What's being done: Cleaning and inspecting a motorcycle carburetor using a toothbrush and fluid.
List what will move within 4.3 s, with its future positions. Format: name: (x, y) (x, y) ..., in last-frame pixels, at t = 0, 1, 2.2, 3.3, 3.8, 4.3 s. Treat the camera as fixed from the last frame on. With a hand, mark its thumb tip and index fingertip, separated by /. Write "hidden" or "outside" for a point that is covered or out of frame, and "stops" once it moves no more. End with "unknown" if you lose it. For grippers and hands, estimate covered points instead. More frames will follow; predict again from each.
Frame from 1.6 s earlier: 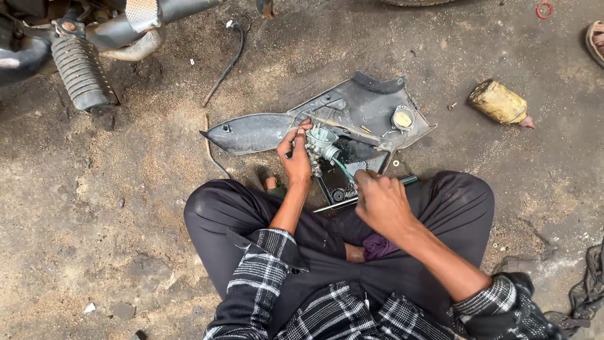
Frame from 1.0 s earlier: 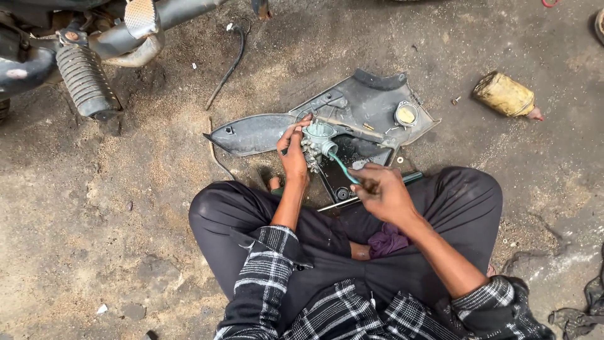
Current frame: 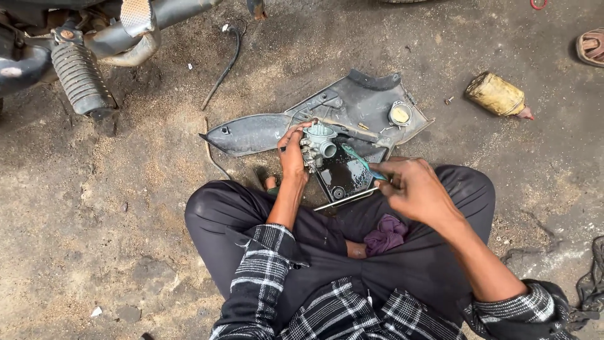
metal carburetor: (318, 144) (330, 144) (322, 147) stops
teal and blue toothbrush: (364, 164) (342, 171) (357, 155) (352, 153) (346, 171) (330, 164)
left hand: (300, 130)/(308, 125) (310, 125)/(319, 121) (306, 126)/(316, 124) (322, 128)/(320, 121) (312, 123)/(312, 117) (308, 123)/(311, 122)
right hand: (384, 186)/(371, 164) (341, 177)/(339, 167) (361, 172)/(360, 154) (377, 175)/(361, 157) (356, 191)/(352, 177) (342, 189)/(336, 172)

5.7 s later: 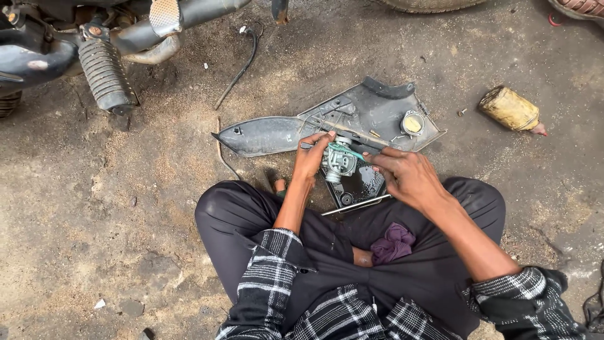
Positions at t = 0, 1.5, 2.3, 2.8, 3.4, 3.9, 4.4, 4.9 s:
metal carburetor: (340, 160) (337, 167) (339, 156) (330, 148) (332, 150) (333, 149) (332, 142) (328, 149)
teal and blue toothbrush: (355, 154) (362, 163) (362, 158) (366, 161) (357, 190) (355, 168) (351, 176) (373, 170)
left hand: (333, 134)/(338, 138) (332, 138)/(339, 146) (324, 132)/(318, 133) (316, 129)/(319, 126) (319, 134)/(322, 130) (320, 132)/(322, 129) (326, 134)/(326, 130) (315, 129)/(318, 126)
right hand: (382, 169)/(366, 157) (384, 175)/(375, 162) (377, 183)/(370, 160) (374, 179)/(373, 163) (357, 193)/(353, 183) (371, 195)/(362, 172) (364, 192)/(357, 178) (393, 195)/(376, 171)

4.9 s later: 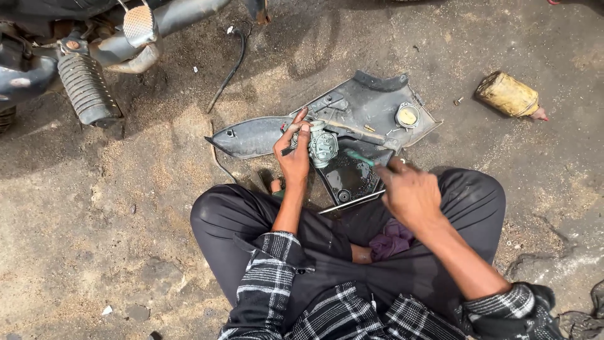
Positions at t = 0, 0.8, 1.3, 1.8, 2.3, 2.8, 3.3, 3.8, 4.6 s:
metal carburetor: (322, 144) (323, 145) (326, 151) (330, 155) (330, 147) (328, 143) (332, 150) (336, 153) (355, 151)
teal and blue toothbrush: (368, 162) (349, 155) (349, 144) (368, 144) (336, 158) (333, 153) (360, 166) (382, 142) (398, 109)
left hand: (307, 125)/(310, 121) (312, 125)/(312, 118) (316, 128)/(324, 127) (323, 132)/(331, 130) (312, 125)/(313, 125) (309, 125)/(313, 123) (321, 126)/(327, 122) (312, 131)/(329, 135) (347, 152)/(336, 131)
right hand: (390, 187)/(371, 163) (374, 178)/(359, 159) (370, 153)/(361, 146) (400, 149)/(382, 139) (351, 186)/(342, 163) (348, 187)/(340, 165) (386, 181)/(368, 164) (350, 160)/(356, 140) (373, 123)/(365, 133)

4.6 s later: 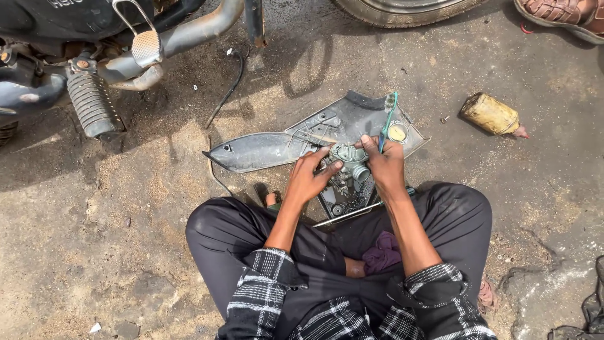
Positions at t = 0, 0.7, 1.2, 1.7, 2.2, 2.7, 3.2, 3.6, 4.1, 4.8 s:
metal carburetor: (347, 163) (320, 156) (322, 159) (320, 157) (322, 151) (323, 157) (319, 164) (316, 159) (309, 156) (320, 147)
teal and blue toothbrush: (387, 125) (355, 171) (339, 168) (346, 171) (348, 173) (343, 172) (350, 184) (341, 182) (337, 169) (348, 157)
long screwdriver with green handle: (366, 209) (366, 209) (366, 209) (366, 209) (366, 209) (366, 209) (366, 209) (364, 215) (402, 207) (30, 256)
left hand: (340, 164)/(329, 146) (312, 147)/(306, 138) (319, 149)/(311, 135) (318, 147)/(307, 133) (317, 145)/(310, 131) (327, 148)/(314, 134) (311, 146)/(308, 139) (304, 143)/(302, 137) (294, 139)/(294, 136) (311, 158)/(314, 143)
right hand: (364, 138)/(357, 147) (384, 195)/(367, 168) (352, 181)/(348, 167) (370, 194)/(353, 170) (359, 192)/(350, 177) (359, 193)/(347, 171) (360, 176)/(353, 160) (395, 204)/(391, 191) (469, 191)/(458, 179) (203, 250)/(193, 216)

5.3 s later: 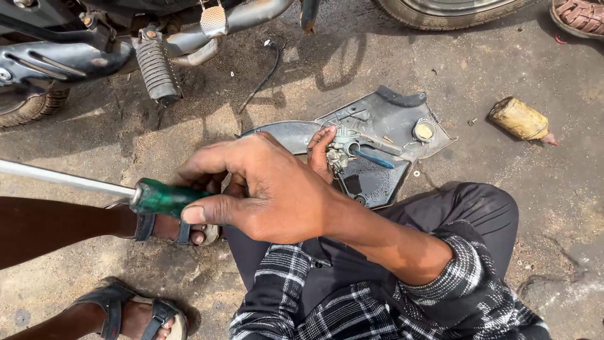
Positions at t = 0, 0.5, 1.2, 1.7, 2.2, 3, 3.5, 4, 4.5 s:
metal carburetor: (343, 147) (343, 151) (352, 152) (353, 158) (352, 153) stops
teal and blue toothbrush: (373, 159) (355, 153) (386, 148) (383, 155) (398, 176) (382, 181) (373, 185) (371, 173) (382, 189)
left hand: (311, 140)/(324, 123) (331, 136)/(328, 130) (333, 136)/(351, 139) (345, 136)/(355, 142) (347, 139)/(331, 139) (353, 142)/(336, 138) (343, 140)/(335, 137) (352, 140)/(339, 138) (349, 139)/(334, 137)
right hand: (190, 222)/(177, 190) (352, 160)/(373, 144) (398, 147)/(395, 141) (402, 163)/(397, 156) (420, 190)/(416, 179) (377, 195)/(370, 183) (382, 187)/(365, 181) (391, 198)/(373, 173) (368, 197)/(362, 182)

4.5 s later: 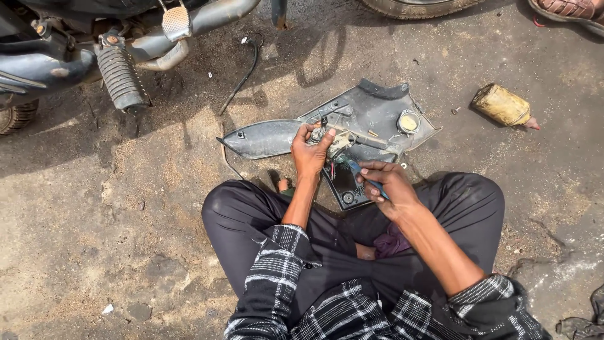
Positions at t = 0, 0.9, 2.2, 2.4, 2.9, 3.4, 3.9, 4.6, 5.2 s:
metal carburetor: (336, 143) (338, 165) (329, 147) (325, 144) (326, 142) (329, 149) (335, 147) (338, 149) (339, 153)
teal and blue toothbrush: (367, 179) (364, 164) (341, 185) (349, 183) (357, 186) (341, 181) (342, 168) (353, 177) (354, 186)
left hand: (332, 130)/(317, 128) (320, 132)/(349, 143) (336, 140)/(332, 124) (333, 136)/(328, 122) (335, 140)/(332, 123) (335, 140)/(332, 125) (346, 142)/(342, 128) (347, 138)/(340, 128) (328, 129)/(337, 132)
right hand: (354, 188)/(347, 173) (399, 173)/(370, 163) (349, 204)/(346, 192) (358, 199)/(356, 186) (355, 185)/(342, 185) (349, 194)/(346, 186) (356, 188)/(350, 175) (360, 187)/(355, 172) (356, 194)/(351, 175)

